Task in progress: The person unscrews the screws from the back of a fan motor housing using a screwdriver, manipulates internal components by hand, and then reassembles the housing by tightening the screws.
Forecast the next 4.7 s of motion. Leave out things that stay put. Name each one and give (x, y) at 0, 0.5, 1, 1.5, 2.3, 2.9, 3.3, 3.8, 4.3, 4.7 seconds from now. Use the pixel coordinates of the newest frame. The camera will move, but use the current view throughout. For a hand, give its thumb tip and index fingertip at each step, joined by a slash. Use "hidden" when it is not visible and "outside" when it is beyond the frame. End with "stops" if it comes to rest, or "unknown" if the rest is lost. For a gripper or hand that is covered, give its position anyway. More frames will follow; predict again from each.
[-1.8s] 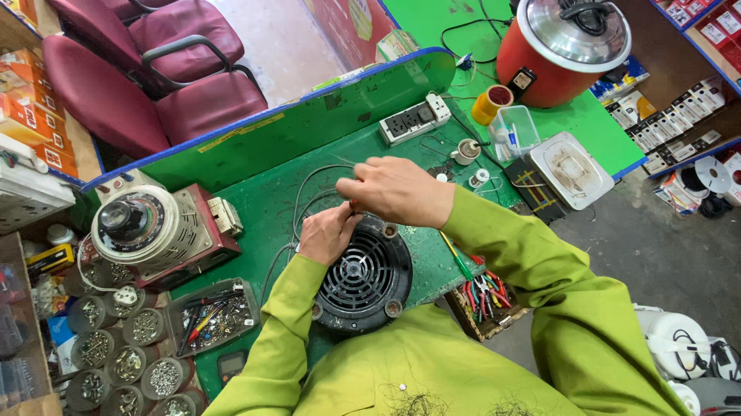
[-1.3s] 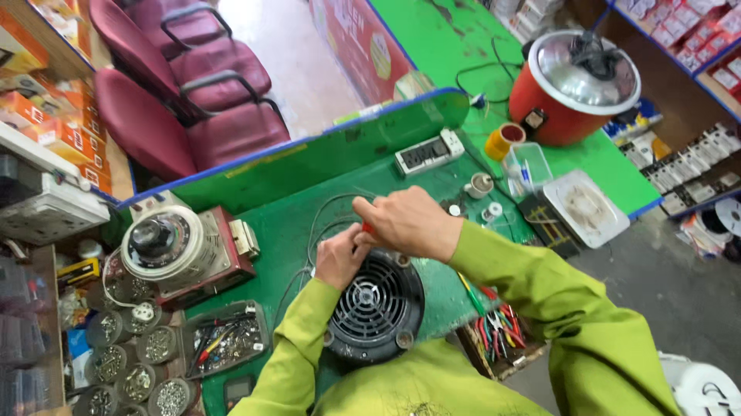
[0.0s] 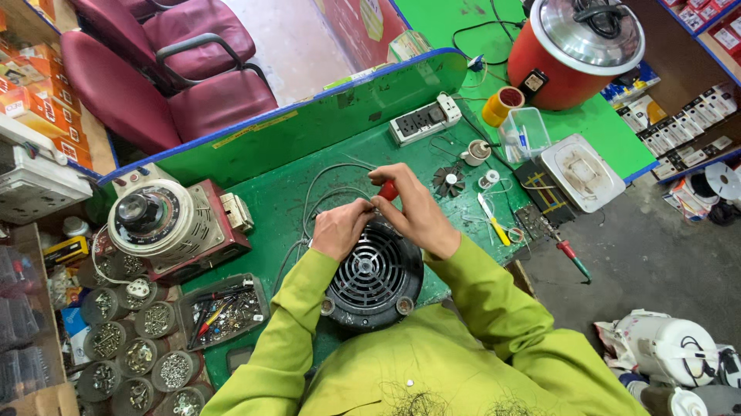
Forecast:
red-handled screwdriver: (386, 193) (406, 227) (463, 246) (469, 266) (444, 265) (425, 277) (435, 257) (428, 255) hidden hidden
left hand: (370, 215)/(369, 211) (373, 219)/(365, 216) (371, 215)/(367, 213) (357, 252)/(359, 237) (373, 275)/(376, 263) (424, 277)/(425, 263) (422, 264)/(428, 253) (428, 268)/(426, 260) (425, 265)/(426, 255) (426, 268)/(427, 254)
right hand: (374, 200)/(372, 177) (406, 236)/(411, 215) (462, 250)/(482, 225) (472, 269)/(493, 246) (443, 271)/(440, 244) (422, 270)/(427, 264) (441, 248)/(413, 236) (435, 247)/(417, 257) (431, 240)/(408, 238) (434, 242)/(405, 240)

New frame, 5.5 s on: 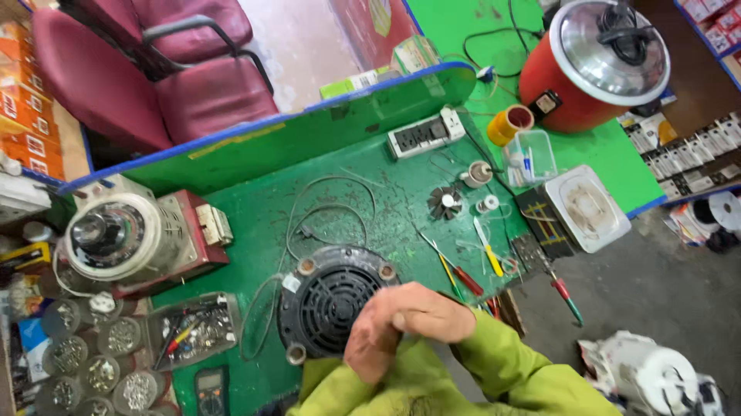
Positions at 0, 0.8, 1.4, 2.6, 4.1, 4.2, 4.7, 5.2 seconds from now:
left hand: (404, 311)/(407, 295) (409, 319)/(412, 300) (404, 311)/(405, 299) (409, 309)/(407, 309) (410, 312)/(405, 309) (409, 311)/(397, 310) (403, 309)/(400, 299) (408, 310)/(394, 309)
right hand: (391, 317)/(381, 336) (411, 321)/(384, 304) (400, 321)/(372, 310) (405, 323)/(415, 316) (406, 355)/(407, 347) (404, 357)/(405, 336) stops

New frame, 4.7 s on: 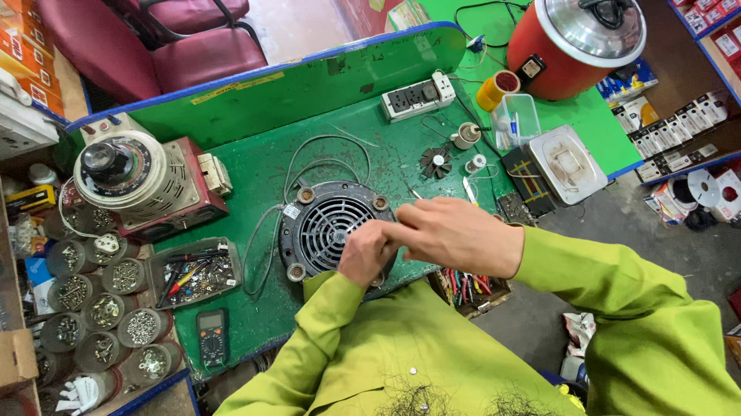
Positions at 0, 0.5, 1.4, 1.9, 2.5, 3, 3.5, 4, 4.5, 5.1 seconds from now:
red-handled screwdriver: hidden hidden (409, 230) (404, 232) (401, 243) (397, 241) (406, 246) (435, 260) (458, 269) (379, 292)
left hand: (397, 242)/(394, 233) (401, 238)/(388, 238) (399, 239)/(405, 239) (401, 241)/(395, 241) (406, 241)/(395, 237) (408, 240)/(394, 238) (410, 244)/(398, 240) (396, 245)/(389, 244) (388, 261)/(378, 237) (327, 292)/(315, 267)
right hand: (397, 251)/(395, 237) (401, 251)/(399, 235) (418, 244)/(397, 239) (410, 247)/(398, 242) (405, 253)/(398, 230) (406, 255)/(400, 233) (416, 254)/(400, 238) (483, 246)/(481, 236) (532, 244)/(517, 241) (442, 280)/(431, 277)

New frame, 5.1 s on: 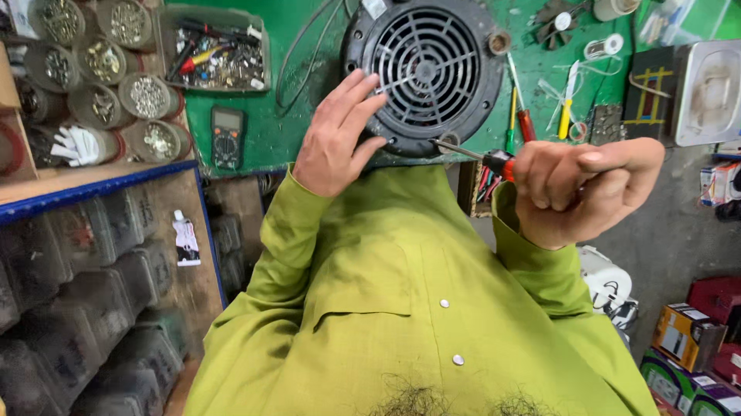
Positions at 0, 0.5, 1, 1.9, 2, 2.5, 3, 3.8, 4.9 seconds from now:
red-handled screwdriver: (493, 162) (433, 146) (421, 138) (400, 117) (400, 117) (399, 121) hidden hidden (387, 130)
left hand: (387, 135)/(385, 95) (393, 143)/(383, 89) (387, 145)/(384, 95) (396, 139)/(396, 127) (400, 145)/(395, 132) (403, 147)/(392, 137) (399, 144)/(385, 137) (396, 139)/(395, 124) (400, 134)/(398, 125)
right hand: (617, 180)/(591, 170) (499, 162)/(483, 151) (402, 144)/(393, 106) (399, 124)/(375, 87) (404, 119)/(367, 103) (421, 115)/(391, 119) (408, 122)/(376, 125) (392, 107)/(358, 68) (382, 139)/(363, 79)

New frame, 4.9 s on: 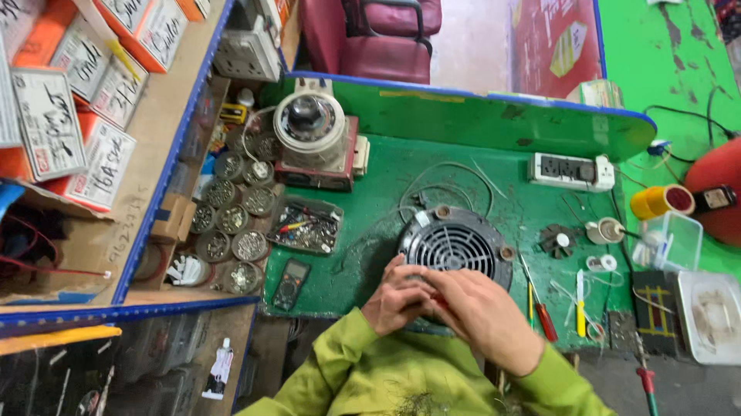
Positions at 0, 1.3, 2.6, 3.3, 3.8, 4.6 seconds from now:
right hand: (422, 308)/(414, 269) (452, 283)/(431, 291) (434, 302)/(407, 286) (437, 298)/(417, 305) (448, 300)/(424, 302) (415, 326)/(398, 325)

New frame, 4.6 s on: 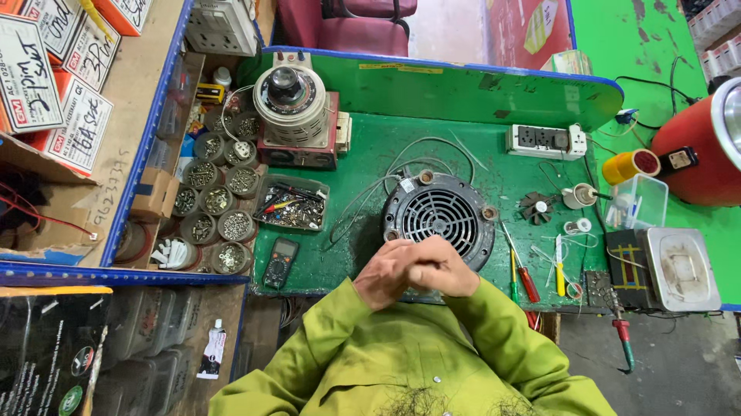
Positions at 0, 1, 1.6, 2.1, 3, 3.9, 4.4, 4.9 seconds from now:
left hand: (423, 273)/(428, 254) (423, 275)/(425, 275) (419, 271)/(425, 266) (424, 269)/(425, 266) (431, 276)/(418, 266) (430, 270)/(420, 264) (428, 274)/(422, 270) (429, 276)/(427, 264)
right hand: (409, 272)/(393, 274) (418, 264)/(399, 249) (424, 287)/(421, 283) (435, 274)/(411, 277) (433, 284)/(428, 281) (425, 282)/(433, 269) (436, 278)/(434, 276) (420, 279)/(429, 265)

